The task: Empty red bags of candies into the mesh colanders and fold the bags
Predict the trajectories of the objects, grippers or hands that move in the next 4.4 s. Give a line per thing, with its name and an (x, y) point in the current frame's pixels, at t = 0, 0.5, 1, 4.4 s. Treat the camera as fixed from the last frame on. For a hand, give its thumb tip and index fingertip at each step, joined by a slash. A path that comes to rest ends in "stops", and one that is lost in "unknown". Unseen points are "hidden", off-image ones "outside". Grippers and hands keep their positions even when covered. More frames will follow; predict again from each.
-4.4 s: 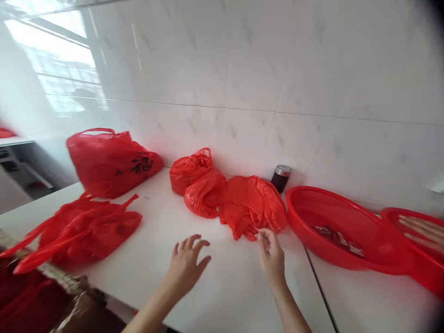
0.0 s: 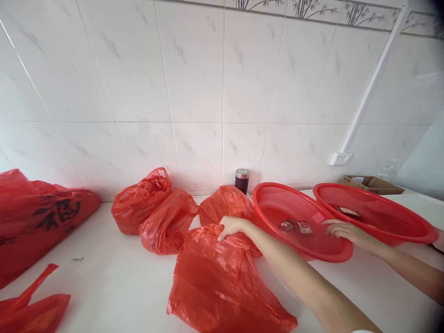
red plastic bag: (222, 282) (219, 289) (216, 299) hidden
bunch of red wrapped candies: (296, 227) (296, 227) (296, 227) (316, 266)
right hand: (218, 233)/(221, 228) (185, 252)/(178, 240) (284, 332)/(256, 303) (326, 277)/(313, 266)

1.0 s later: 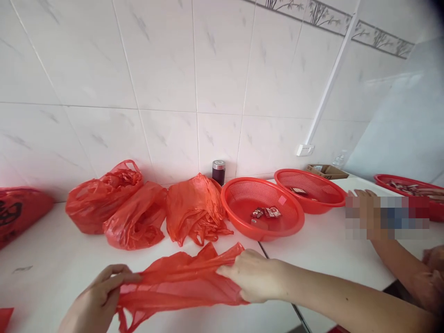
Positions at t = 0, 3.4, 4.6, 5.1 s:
red plastic bag: (184, 282) hidden hidden outside
bunch of red wrapped candies: (266, 214) (273, 241) hidden hidden
right hand: (243, 298)/(222, 279) (282, 248)/(273, 241) outside (232, 221)/(230, 224)

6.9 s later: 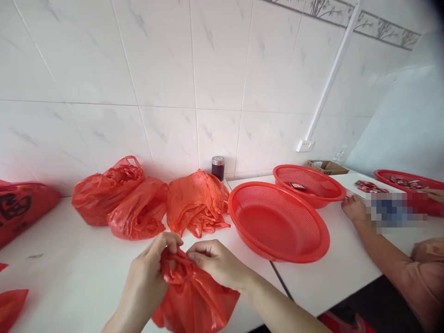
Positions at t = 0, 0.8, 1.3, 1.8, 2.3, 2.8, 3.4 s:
red plastic bag: (194, 298) (190, 295) (189, 298) (185, 282) (192, 289) (189, 276) (195, 279)
left hand: (167, 261)/(171, 256) (175, 266)/(187, 246) (168, 281)/(182, 254) (156, 288)/(160, 261) (166, 277)/(172, 277) (157, 280)/(162, 279) (180, 272)/(185, 264)
right hand: (187, 255)/(183, 265) (196, 236)/(203, 232) (206, 232)/(199, 242) (209, 236)/(201, 239) (214, 243)/(207, 248) (230, 234)/(225, 242) (221, 237)/(215, 236)

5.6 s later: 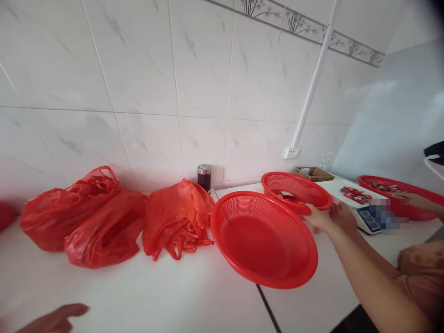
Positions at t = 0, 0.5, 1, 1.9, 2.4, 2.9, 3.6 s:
red plastic bag: (177, 217) (177, 217) (176, 217) (176, 217) (168, 220) (155, 253) (181, 264)
red mesh colander: (264, 239) (271, 228) (282, 189) stops
red mesh colander: hidden hidden (263, 246) (246, 219) stops
bunch of red wrapped candies: (287, 195) (272, 209) (242, 238) (244, 223) stops

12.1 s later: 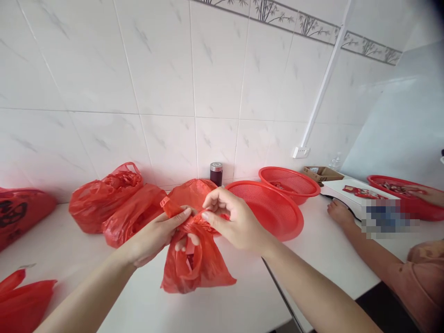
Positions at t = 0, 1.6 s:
red plastic bag: (194, 259) (164, 304)
right hand: (205, 222)/(207, 218) (201, 245)/(196, 248)

